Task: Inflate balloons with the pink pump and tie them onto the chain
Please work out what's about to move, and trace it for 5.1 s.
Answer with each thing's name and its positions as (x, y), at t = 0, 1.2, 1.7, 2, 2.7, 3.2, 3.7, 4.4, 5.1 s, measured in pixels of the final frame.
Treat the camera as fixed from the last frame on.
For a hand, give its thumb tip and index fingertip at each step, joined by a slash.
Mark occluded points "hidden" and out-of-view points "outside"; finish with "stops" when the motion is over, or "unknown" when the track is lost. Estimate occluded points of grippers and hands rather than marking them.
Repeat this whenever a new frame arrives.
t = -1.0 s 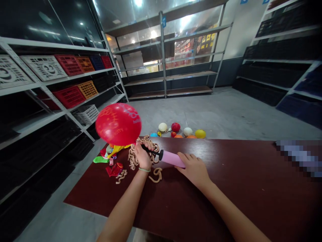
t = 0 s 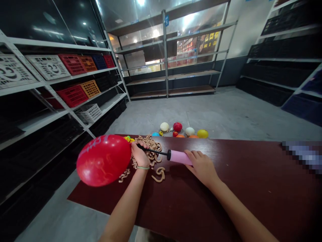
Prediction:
red Hello Kitty balloon: (104, 160) (95, 155) (136, 125) (118, 144) (86, 151) (129, 117) (180, 130) (176, 131) (183, 131)
pink hand pump: (180, 157) (182, 158) (176, 162) (174, 162) (176, 158) (174, 162) stops
left hand: (134, 140)/(138, 144) (130, 143)/(132, 145) (148, 145)/(152, 149) (142, 143)/(147, 145) (127, 140)/(133, 143) (154, 139)/(157, 147) (164, 151)/(162, 153) (166, 151)/(164, 153) (160, 145)/(163, 153)
right hand: (187, 162)/(185, 152) (190, 162)/(187, 151) (183, 168)/(180, 157) (182, 168)/(179, 158) (179, 164)/(181, 153) (179, 167)/(177, 154) (186, 164)/(179, 157) (170, 150)/(159, 144) (173, 144)/(166, 143)

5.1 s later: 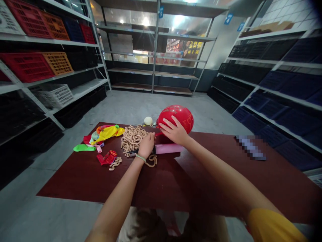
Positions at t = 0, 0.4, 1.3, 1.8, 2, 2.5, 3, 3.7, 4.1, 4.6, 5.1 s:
red Hello Kitty balloon: (176, 122) (179, 121) (174, 124) (176, 125) (176, 125) (175, 126) (174, 125) (165, 121) (153, 114) (158, 120) (165, 124)
short beige crinkled cord: (152, 161) (152, 161) (152, 161) (163, 160) (164, 158) (167, 120) (160, 131) (161, 133) (159, 133) (160, 134) (163, 133)
left hand: (154, 134)/(156, 141) (160, 137)/(158, 139) (158, 139)/(157, 140) (159, 139)/(158, 140) (158, 138)/(158, 140) (160, 139)/(161, 141) (158, 137)/(158, 137) (157, 133)/(156, 135) (156, 133)/(156, 134) (152, 131)/(151, 133) (157, 137)/(158, 133)
right hand: (165, 132)/(159, 131) (169, 133)/(161, 132) (159, 161)/(156, 160) (171, 151)/(169, 148) (174, 147)/(170, 145) (171, 103)/(169, 103) (164, 125)/(161, 127) (171, 133)/(169, 136) (164, 129)/(165, 133) (168, 130)/(167, 134) (170, 128)/(166, 130)

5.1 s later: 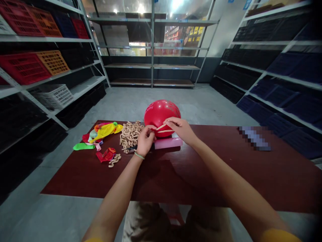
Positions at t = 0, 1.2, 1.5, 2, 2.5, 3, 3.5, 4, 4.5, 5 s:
red Hello Kitty balloon: (163, 118) (177, 118) (179, 119) (183, 129) (179, 125) (157, 116) (163, 117) (163, 119) (170, 118) (165, 119)
short beige crinkled cord: (160, 128) (160, 137) (157, 134) (156, 132) (157, 127) (161, 131) (164, 136) (163, 138) stops
left hand: (154, 133)/(156, 129) (164, 138)/(163, 141) (163, 135)/(162, 142) (162, 134)/(161, 140) (159, 131)/(159, 140) (161, 131)/(159, 134) (165, 139)/(162, 141) (165, 141)/(163, 142) (160, 138)/(160, 137) (163, 140)/(163, 138)
right hand: (167, 122)/(163, 125) (152, 126)/(151, 128) (154, 121)/(143, 117) (160, 131)/(163, 135) (160, 126)/(160, 125) (168, 132)/(168, 133) (172, 136)/(168, 135) (169, 139)/(167, 140) (167, 139)/(166, 140) (166, 140)/(166, 141)

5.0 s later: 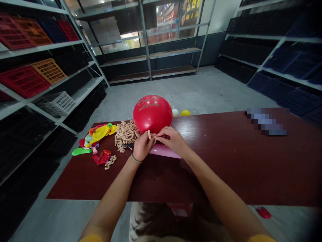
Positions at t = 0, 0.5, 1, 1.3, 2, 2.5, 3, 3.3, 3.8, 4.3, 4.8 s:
red Hello Kitty balloon: (153, 115) (156, 112) (157, 112) (161, 113) (159, 111) (155, 67) (137, 118) stops
pink hand pump: (164, 151) (164, 151) (164, 151) (164, 151) (164, 151) (164, 151) (157, 149) (155, 151) (149, 152) (151, 145) (171, 133)
short beige crinkled cord: (152, 136) (154, 133) (155, 134) (154, 135) (155, 132) (145, 98) hidden hidden hidden hidden hidden
red Hello Kitty balloon: (102, 158) (102, 158) (102, 158) (102, 158) (102, 158) (102, 158) (102, 158) (102, 158) (102, 158) (107, 155) (132, 124)
left hand: (154, 137)/(155, 135) (150, 132)/(151, 133) (153, 134)/(154, 132) (151, 133)/(152, 131) (151, 132)/(152, 131) (152, 132)/(147, 118) (139, 126)/(142, 124) (112, 146)/(113, 144) (96, 163)/(99, 155) (102, 154)/(105, 158) (128, 125)/(129, 124)
right hand: (157, 138)/(157, 138) (164, 131)/(163, 134) (159, 137)/(163, 136) (161, 137)/(162, 139) (162, 135)/(163, 137) (166, 130)/(162, 124) (155, 150)/(156, 142) (156, 157)/(153, 147) (150, 156)/(146, 144) (150, 150)/(147, 136) (171, 138)/(171, 126)

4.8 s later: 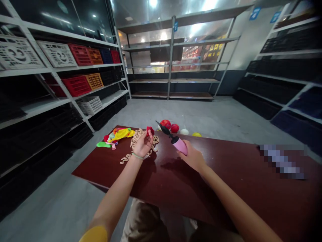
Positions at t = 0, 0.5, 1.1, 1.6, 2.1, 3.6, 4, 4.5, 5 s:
pink hand pump: (181, 147) (183, 150) (181, 153) (181, 153) (181, 153) (175, 156) (177, 153) (174, 153) (179, 153)
red Hello Kitty balloon: (150, 132) (152, 133) (147, 131) (147, 133) (149, 134) (133, 126) (123, 127) (140, 124) hidden
left hand: (147, 132)/(148, 131) (151, 133)/(152, 130) (149, 130)/(150, 129) (152, 130)/(153, 129) (155, 132)/(155, 130) (147, 133)/(150, 137) (140, 131)/(141, 134) (154, 133)/(156, 138) unknown
right hand: (180, 151)/(181, 141) (183, 156)/(184, 143) (183, 157)/(181, 145) (183, 157)/(181, 145) (183, 157)/(181, 145) (179, 160)/(178, 150) (181, 157)/(182, 150) (177, 159)/(178, 151) (182, 157)/(183, 150)

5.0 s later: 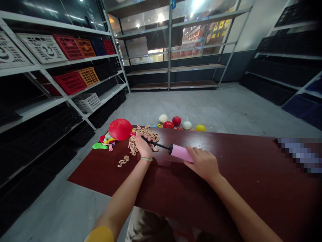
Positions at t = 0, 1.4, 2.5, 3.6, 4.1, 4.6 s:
pink hand pump: (182, 153) (179, 154) (178, 152) (179, 169) (191, 176) (207, 174)
red Hello Kitty balloon: hidden (113, 131) (136, 139) (143, 126) (158, 128) (140, 128)
right hand: (185, 158)/(187, 150) (183, 159)/(184, 149) (181, 158)/(183, 149) (181, 177)/(183, 162) (193, 187)/(190, 168) (211, 180)/(210, 164)

